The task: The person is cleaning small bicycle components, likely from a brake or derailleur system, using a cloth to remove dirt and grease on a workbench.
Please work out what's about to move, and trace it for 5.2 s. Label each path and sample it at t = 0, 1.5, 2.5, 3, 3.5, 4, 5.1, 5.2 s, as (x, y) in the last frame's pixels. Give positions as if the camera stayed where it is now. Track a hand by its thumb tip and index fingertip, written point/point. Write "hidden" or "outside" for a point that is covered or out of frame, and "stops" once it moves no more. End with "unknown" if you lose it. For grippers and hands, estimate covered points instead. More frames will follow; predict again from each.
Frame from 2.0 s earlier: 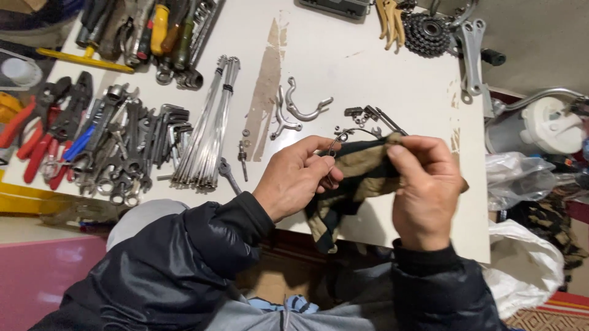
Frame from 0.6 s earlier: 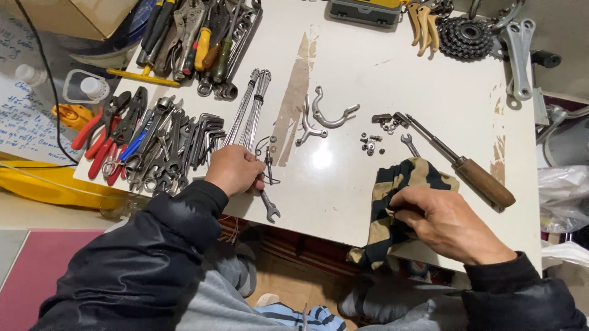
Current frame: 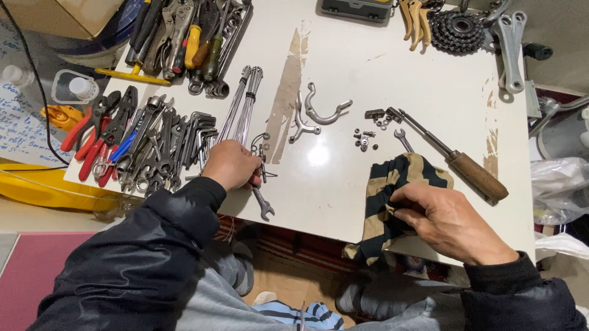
black and tan striped cloth: (391, 198) (396, 198) (413, 197) (448, 191) (461, 191) (460, 190) (443, 185) (443, 187)
left hand: (256, 160)/(259, 171) (270, 150)/(252, 150) (331, 163)/(329, 166) (346, 156)/(344, 150) (356, 150)/(358, 145) (345, 143)/(347, 135) (289, 126)/(286, 123) (283, 122)/(286, 118)
right hand: (396, 216)/(391, 203) (431, 206)/(430, 208) (463, 178)/(472, 205) (525, 158)/(523, 157) (547, 156)/(540, 156) (539, 153)/(537, 158) (512, 147)/(507, 152) (514, 148)/(507, 151)

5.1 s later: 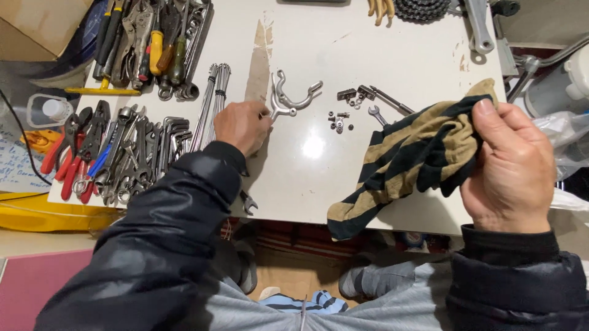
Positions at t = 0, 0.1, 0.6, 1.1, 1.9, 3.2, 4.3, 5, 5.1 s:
black and tan striped cloth: (419, 154) (420, 157) (410, 159) (410, 159) (406, 160) (398, 164) (395, 164) (356, 164) (353, 165)
left hand: (267, 118)/(265, 116) (260, 116)/(263, 111) (236, 135)/(233, 136) (240, 134)/(240, 129) (240, 130)/(237, 129) (266, 157)/(272, 157) (233, 139)/(242, 141) (333, 162)/(331, 159) (336, 170)/(339, 157)
right hand: (480, 104)/(476, 110) (482, 105)/(476, 110) (469, 106)/(464, 113) (468, 107)/(463, 112) (459, 109)/(452, 116) (440, 119)/(439, 129) (435, 121)/(434, 128) (355, 167)/(349, 160) (347, 168)/(344, 164)

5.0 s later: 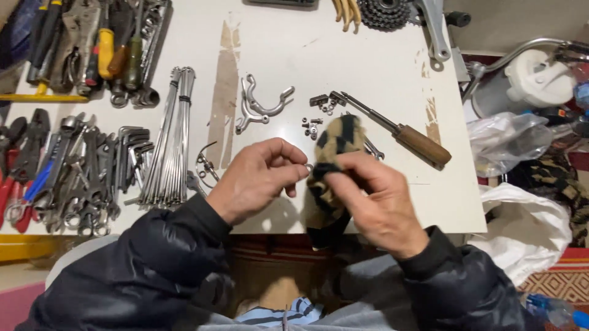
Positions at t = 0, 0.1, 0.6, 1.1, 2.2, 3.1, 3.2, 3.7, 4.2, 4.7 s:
black and tan striped cloth: (331, 175) (327, 175) (326, 177) (328, 180) (322, 177) (317, 186) (312, 185) (314, 182) (316, 181) (313, 185)
left hand: (306, 171)/(305, 168) (311, 181)/(312, 166) (312, 182)/(311, 165) (310, 169)/(311, 156) (317, 171)/(322, 164) (315, 167)/(319, 165) (311, 168)/(317, 164) (312, 168)/(317, 168) (316, 171)/(320, 169) (310, 162)/(315, 162)
right hand: (330, 177)/(323, 170) (322, 178)/(318, 175) (329, 176)/(329, 169) (338, 164)/(340, 157) (344, 160)/(340, 154) (327, 165)/(323, 158) (324, 165)/(318, 163) (328, 168)/(325, 167) (331, 163)/(328, 163) (321, 169)/(318, 157)

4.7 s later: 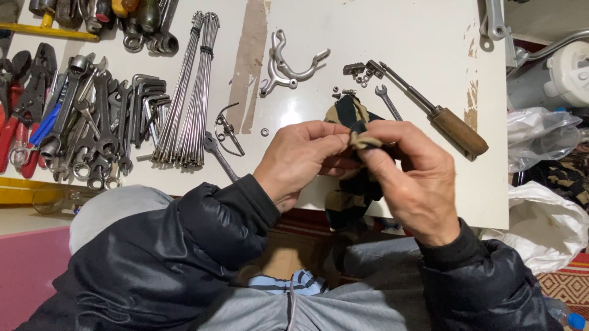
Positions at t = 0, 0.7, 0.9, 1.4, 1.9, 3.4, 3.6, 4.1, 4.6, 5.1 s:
left hand: (349, 139)/(353, 139) (351, 150)/(355, 144) (351, 147)/(354, 144) (351, 142)/(347, 134) (350, 144)/(352, 132) (358, 153)/(363, 146) (360, 149)/(365, 141) (355, 141)/(362, 144) (351, 143)/(357, 141) (354, 149)/(352, 143)
right hand: (366, 148)/(364, 135) (367, 152)/(365, 146) (374, 141)/(375, 136) (392, 132)/(398, 130) (392, 133)/(398, 130) (371, 156)/(372, 149) (375, 147)/(379, 146) (371, 147)/(376, 140) (365, 152)/(367, 144) (383, 146)/(389, 140)

